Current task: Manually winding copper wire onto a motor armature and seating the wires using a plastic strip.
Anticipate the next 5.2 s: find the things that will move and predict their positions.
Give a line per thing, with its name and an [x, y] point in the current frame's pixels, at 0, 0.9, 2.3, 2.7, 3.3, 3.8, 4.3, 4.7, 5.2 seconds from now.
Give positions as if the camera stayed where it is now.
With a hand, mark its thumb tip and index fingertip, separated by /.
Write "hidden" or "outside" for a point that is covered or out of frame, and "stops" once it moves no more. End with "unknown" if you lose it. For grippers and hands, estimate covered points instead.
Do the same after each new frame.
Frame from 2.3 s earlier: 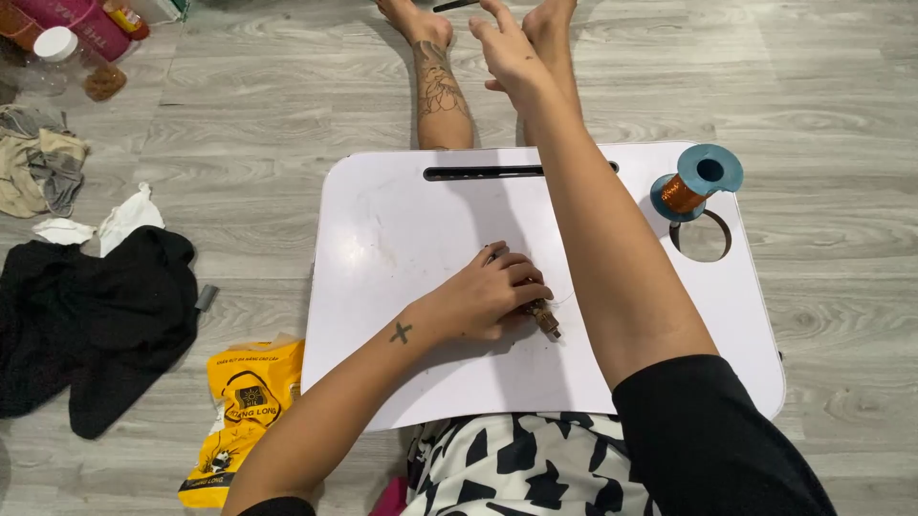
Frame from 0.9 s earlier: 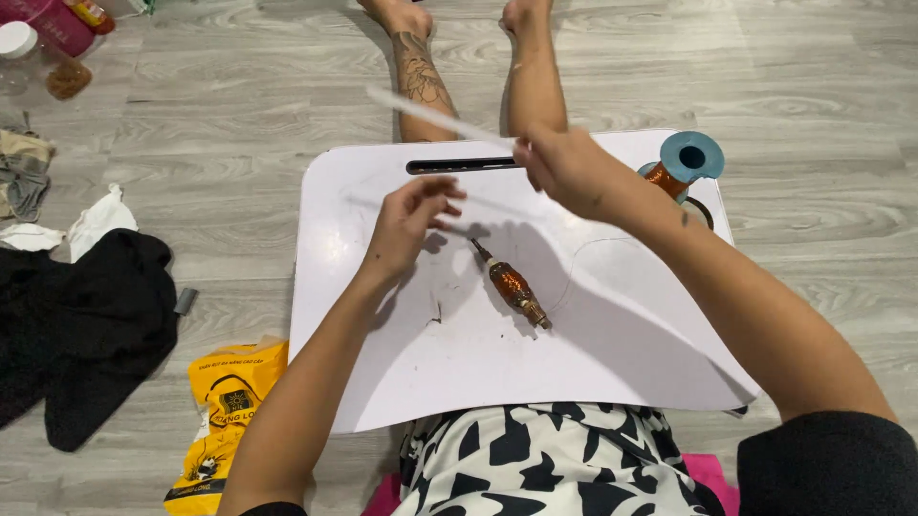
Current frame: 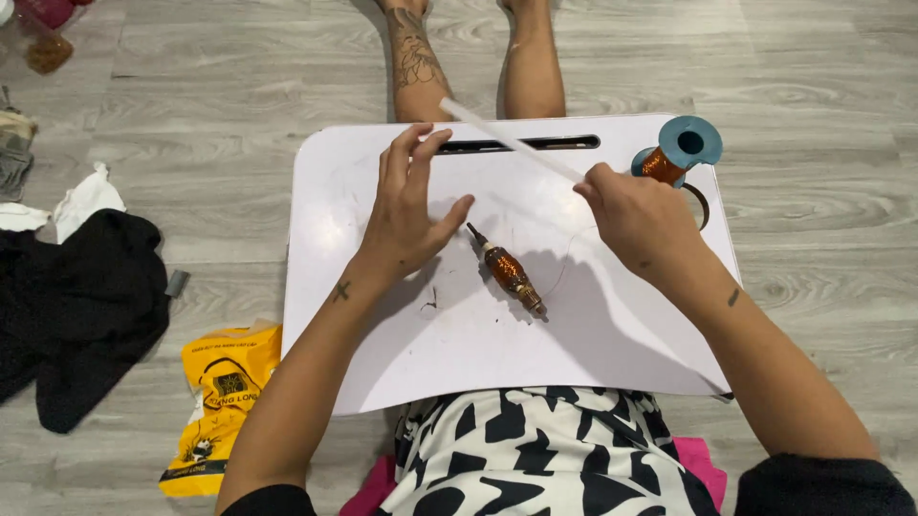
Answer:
copper-wound motor armature: [506, 271] [506, 271] [506, 271] [510, 284] [485, 250] [458, 208] [436, 159] [463, 174] [468, 179]
translucent white plastic strip: [516, 143] [515, 176] outside hidden hidden hidden hidden hidden hidden
left hand: [470, 193]/[450, 126] [490, 180]/[477, 138] [485, 301]/[529, 260] [495, 309]/[529, 278] [490, 265]/[508, 233] [470, 219]/[482, 191] [450, 174]/[443, 129] [472, 188]/[466, 152] [473, 185]/[473, 154]
right hand: [586, 181]/[598, 195] [580, 191]/[588, 189] outside [492, 118]/[482, 105] [559, 271]/[553, 262] [605, 229]/[603, 245] [608, 273]/[596, 252] [540, 204]/[572, 204] [495, 204]/[517, 154]

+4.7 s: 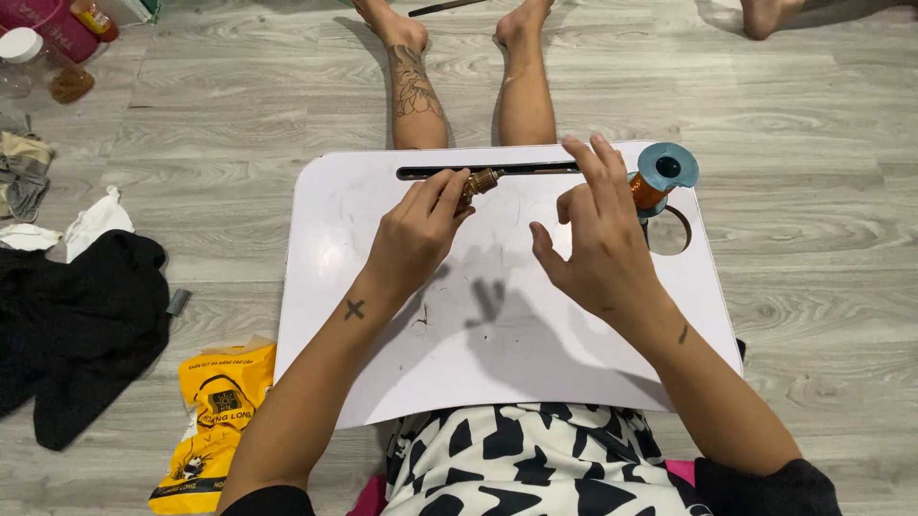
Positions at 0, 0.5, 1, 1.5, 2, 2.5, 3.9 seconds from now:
copper-wound motor armature: [462, 189] [467, 194] [448, 182] [420, 175] [400, 174] [297, 149] [479, 220]
left hand: [470, 202]/[465, 169] [471, 200]/[471, 170] [462, 194]/[451, 157] [445, 194]/[422, 153] [405, 168]/[412, 157] [291, 119]/[304, 113] [490, 243]/[496, 196]
right hand: [534, 218]/[563, 217] [491, 218]/[513, 171] [481, 232]/[476, 207] [495, 241]/[473, 250] [501, 230]/[487, 238] [499, 250]/[486, 260] [510, 224]/[504, 224]

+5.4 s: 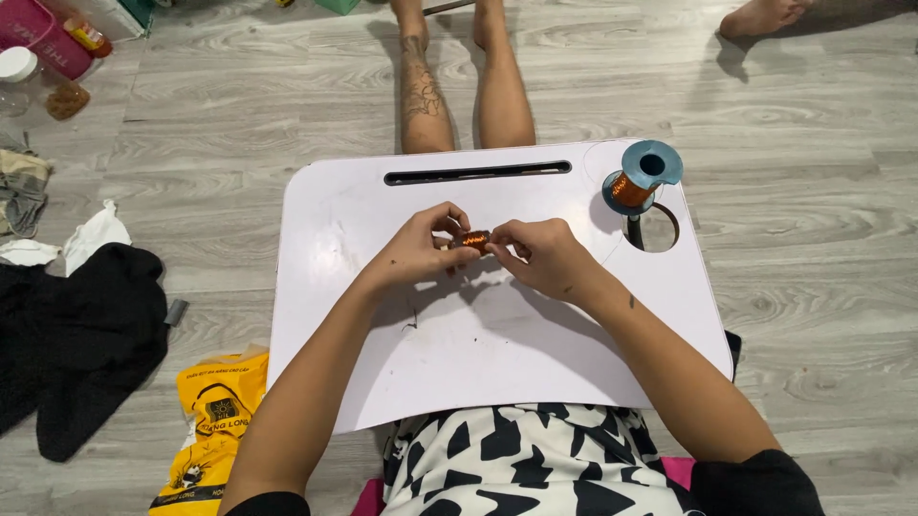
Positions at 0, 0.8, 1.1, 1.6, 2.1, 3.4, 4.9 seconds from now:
copper-wound motor armature: [475, 242] [484, 289] [465, 216] [472, 297] [458, 214] [474, 223] [477, 234]
left hand: [472, 258]/[467, 232] [475, 295]/[470, 270] [464, 226]/[446, 216] [461, 303]/[465, 254] [459, 229]/[443, 197] [464, 224]/[481, 211] [478, 251]/[474, 216]
right hand: [498, 246]/[496, 244] [502, 232]/[502, 233] [490, 254]/[493, 253] [499, 241]/[497, 236] [484, 257]/[484, 256] [492, 246]/[490, 242] [491, 232]/[484, 230]

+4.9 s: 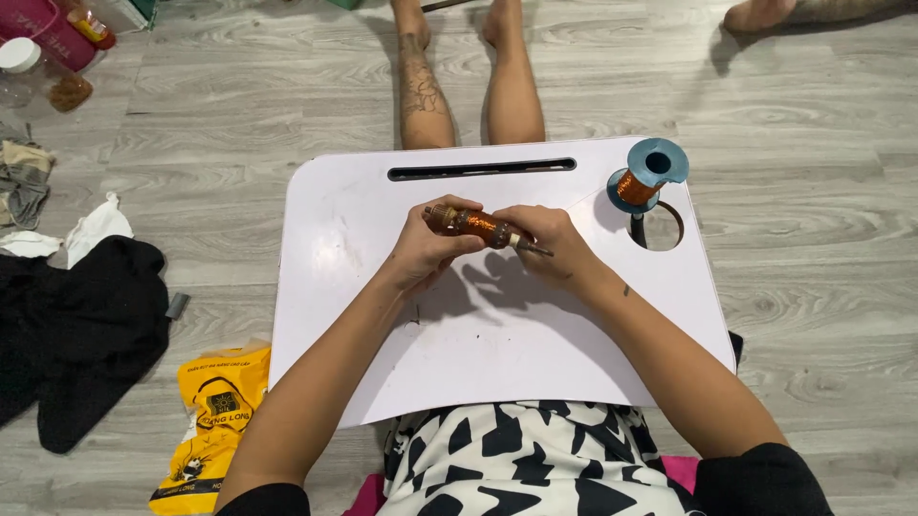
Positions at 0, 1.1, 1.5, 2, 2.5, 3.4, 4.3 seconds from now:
copper-wound motor armature: [482, 228] [469, 204] [464, 212] [476, 225] [480, 222] [475, 221] [484, 211]
left hand: [483, 245]/[480, 210] [491, 217]/[465, 193] [484, 228]/[465, 196] [478, 235]/[469, 203] [484, 222]/[491, 199] [491, 234]/[487, 203] [484, 215]/[491, 194]

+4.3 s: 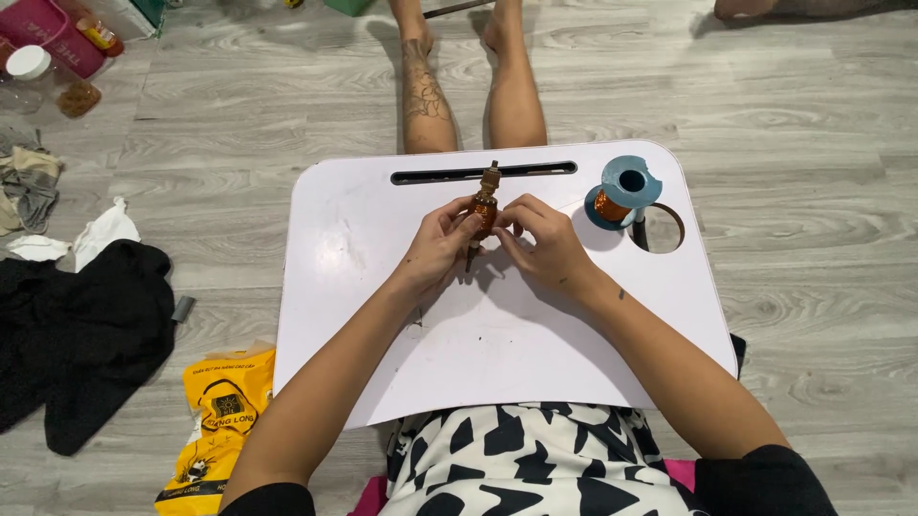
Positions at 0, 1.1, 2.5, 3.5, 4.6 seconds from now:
copper-wound motor armature: [482, 214] [448, 211] hidden [468, 216] [481, 223]
blue spool of copper wire: [621, 193] [604, 196] [650, 162] stops
left hand: [481, 218]/[489, 197] [465, 220]/[465, 197] [32, 192]/[32, 177] [478, 210]/[482, 196] [485, 243]/[481, 205]
right hand: [494, 228]/[497, 227] [590, 170]/[608, 204] [641, 130]/[667, 178] [500, 218]/[502, 219] [504, 231]/[502, 234]

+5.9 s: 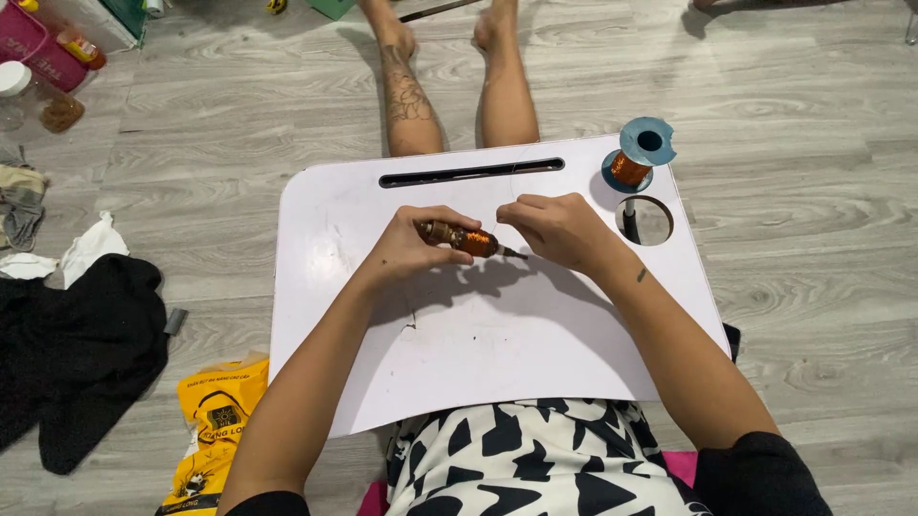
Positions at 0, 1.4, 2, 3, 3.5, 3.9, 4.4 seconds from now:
copper-wound motor armature: [472, 241] [444, 203] [467, 234] [469, 236] [475, 223] [474, 218] [476, 212]
left hand: [469, 266]/[474, 226] [458, 222]/[444, 185] [466, 259]/[463, 217] [469, 233]/[462, 192] [461, 203]/[478, 196] [478, 216]/[487, 200] [483, 219]/[480, 188]
right hand: [506, 213]/[501, 216] [479, 256]/[477, 259] [497, 235]/[483, 228] [492, 228]/[487, 226] [499, 220]/[492, 213] [495, 226]/[492, 214] [504, 219]/[504, 218]

